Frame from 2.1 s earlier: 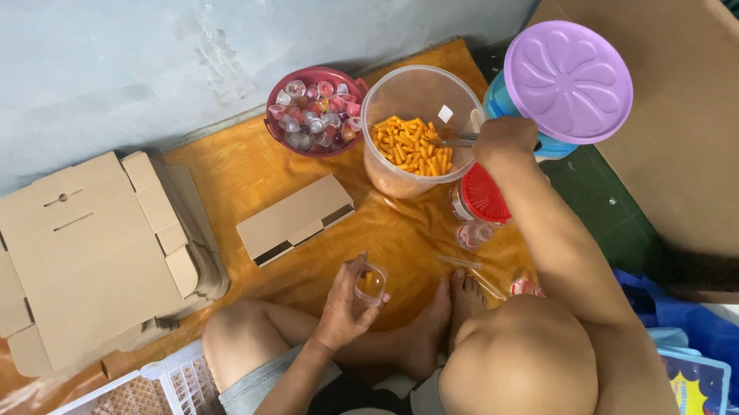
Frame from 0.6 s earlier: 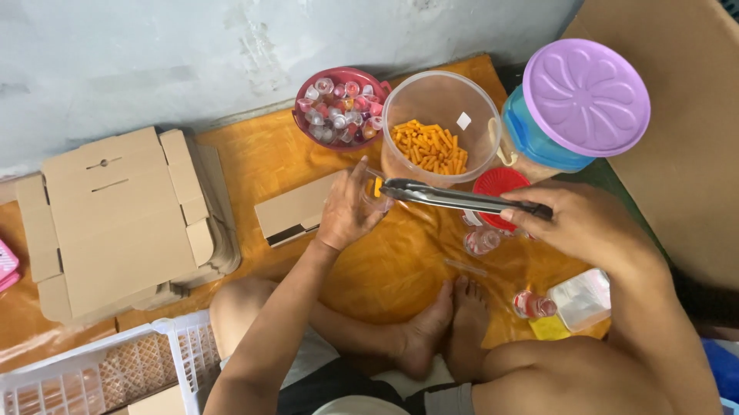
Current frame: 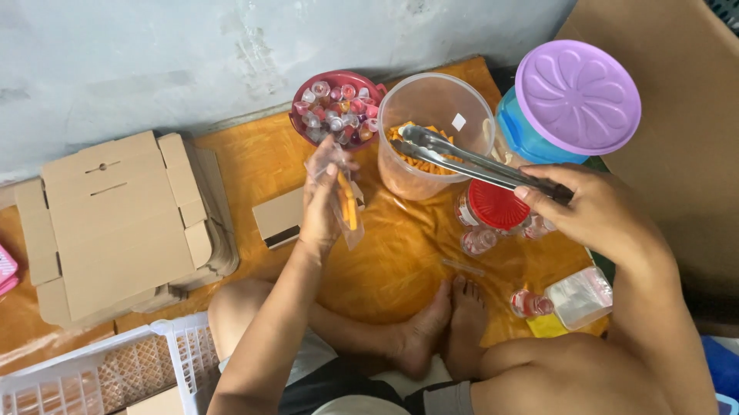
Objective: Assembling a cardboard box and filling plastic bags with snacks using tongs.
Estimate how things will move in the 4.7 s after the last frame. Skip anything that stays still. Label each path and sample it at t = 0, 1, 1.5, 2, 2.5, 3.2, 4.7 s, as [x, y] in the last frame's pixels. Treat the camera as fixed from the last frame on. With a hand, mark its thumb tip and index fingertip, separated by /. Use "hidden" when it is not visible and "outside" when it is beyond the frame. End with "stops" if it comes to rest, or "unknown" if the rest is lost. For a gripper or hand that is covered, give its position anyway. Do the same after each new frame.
metal tongs: [479, 166] [448, 139] [463, 139] [468, 191] [470, 198] [457, 136] [469, 138]
small clear plastic snack bag: [342, 196] [349, 232] [347, 226] [366, 200] [377, 196] [370, 249] [359, 226]
left hand: [334, 170]/[332, 139] [367, 241]/[349, 201] [368, 235]/[345, 197] [379, 211]/[352, 170] [393, 204]/[362, 163] [389, 260]/[367, 218] [376, 233]/[354, 195]
right hand: [526, 197]/[527, 178] [476, 137]/[480, 142] [492, 146]/[497, 146] [516, 215]/[515, 197] [514, 225]/[513, 199] [484, 135]/[490, 139] [498, 152]/[504, 147]

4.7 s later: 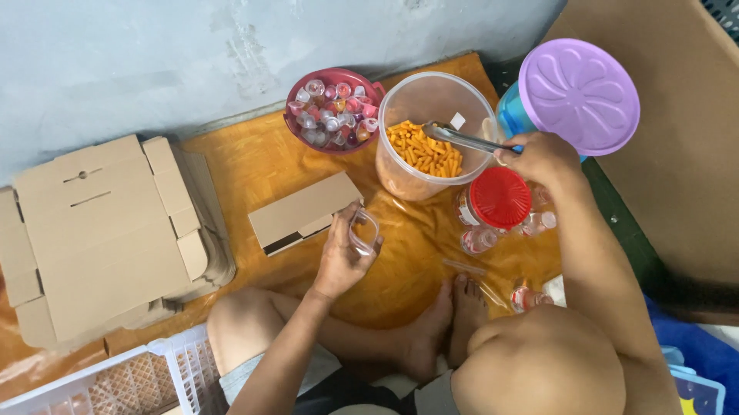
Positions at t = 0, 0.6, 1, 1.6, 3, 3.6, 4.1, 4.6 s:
metal tongs: [471, 141] [507, 158] [504, 158] [508, 152] [524, 128] [554, 107] [560, 107] [580, 103]
small clear plastic snack bag: [364, 233] [408, 170] [423, 154] [429, 142] [457, 179] [465, 160] [466, 186] [470, 188]
left hand: [381, 240]/[358, 201] [419, 175]/[393, 135] [429, 156]/[399, 114] [437, 138]/[406, 105] [448, 145]/[480, 106] [441, 136]/[458, 136] [466, 169]/[463, 165] [461, 198]/[461, 181]
right hand: [502, 155]/[506, 150] [555, 188]/[546, 178] [552, 195]/[547, 180] [548, 188]/[542, 177] [476, 187]/[470, 181] [496, 176]/[495, 171] [494, 178]/[494, 175] [502, 175]/[504, 174]

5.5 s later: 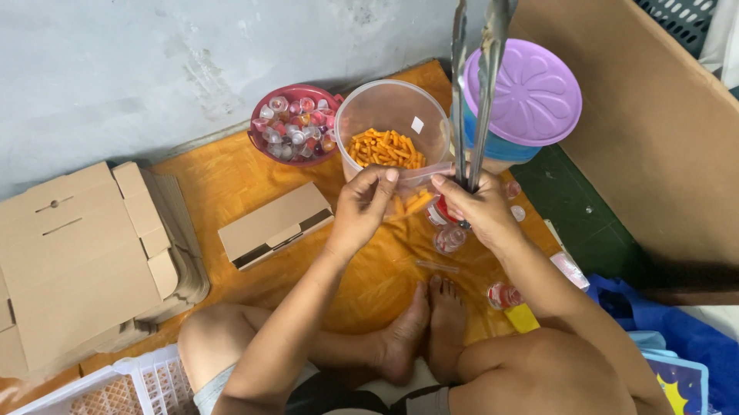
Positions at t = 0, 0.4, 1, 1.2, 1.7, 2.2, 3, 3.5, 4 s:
metal tongs: [476, 98] [434, 131] [395, 154] [390, 158] [422, 154] [407, 140] [423, 143] [410, 186] [418, 198]
small clear plastic snack bag: [412, 193] [402, 214] [399, 220] [396, 220] [337, 216] [335, 226] [325, 195] [333, 179] [344, 177]
left hand: [391, 176]/[400, 182] [405, 221]/[400, 223] [390, 226]/[384, 230] [389, 232]/[389, 236] [343, 237]/[337, 239] [339, 245]/[333, 247] [329, 214]/[320, 210] [338, 182]/[331, 176] [339, 173]/[334, 171]
right hand: [436, 176]/[440, 179] [422, 194]/[432, 202] [408, 217]/[420, 226] [407, 217]/[417, 224] [449, 172]/[459, 170] [431, 148]/[443, 141] [461, 162]/[461, 158] [462, 211]/[452, 198] [464, 217]/[466, 210]

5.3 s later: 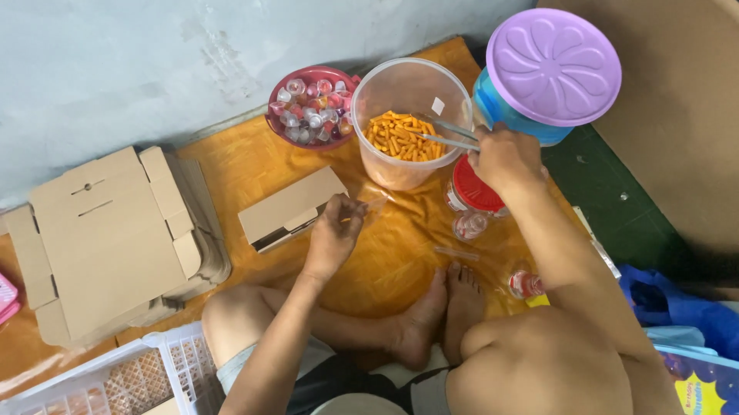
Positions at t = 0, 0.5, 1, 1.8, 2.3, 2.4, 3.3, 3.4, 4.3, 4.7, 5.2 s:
metal tongs: [451, 134] [426, 116] [425, 113] [443, 112] [470, 127] [453, 147] [459, 167] [456, 172] [468, 143] [468, 132] [469, 128]
small clear plastic snack bag: [369, 209] [369, 220] [365, 220] [357, 209] [353, 172] [356, 166] [361, 152] [361, 152] [373, 165] [373, 185] [408, 214]
left hand: [361, 211]/[355, 211] [356, 225]/[353, 222] [354, 225]/[352, 225] [347, 211]/[346, 212] [348, 166]/[341, 166] [355, 158]/[345, 160] [359, 144]/[357, 146] [357, 145]/[351, 150] [340, 145]/[347, 140] [337, 157]/[339, 150] [382, 170]/[377, 172]
right hand: [472, 154]/[480, 138] [452, 117]/[451, 114] [454, 115]/[451, 116] [470, 125]/[471, 114] [524, 165]/[518, 144] [515, 184]/[505, 160] [511, 201]/[505, 177] [508, 203]/[501, 178] [531, 199]/[524, 171] [523, 188]/[518, 162] [466, 205]/[460, 191]

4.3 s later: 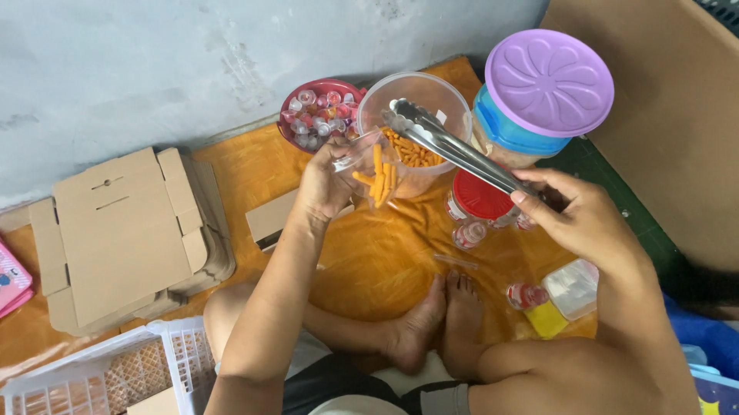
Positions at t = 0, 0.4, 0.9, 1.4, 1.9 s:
metal tongs: [462, 152] [462, 142] [464, 139] [448, 144] [462, 144]
small clear plastic snack bag: [373, 171] [372, 190] [404, 218] [411, 213] [415, 220]
left hand: [342, 150]/[349, 147] [339, 162]/[341, 156] [380, 174]/[376, 177] [377, 170]/[382, 177] [378, 199]/[384, 204]
right hand: [519, 205]/[514, 179] [513, 196]/[509, 172] [459, 211]/[455, 198] [447, 217]/[449, 219] [457, 210]/[455, 209]

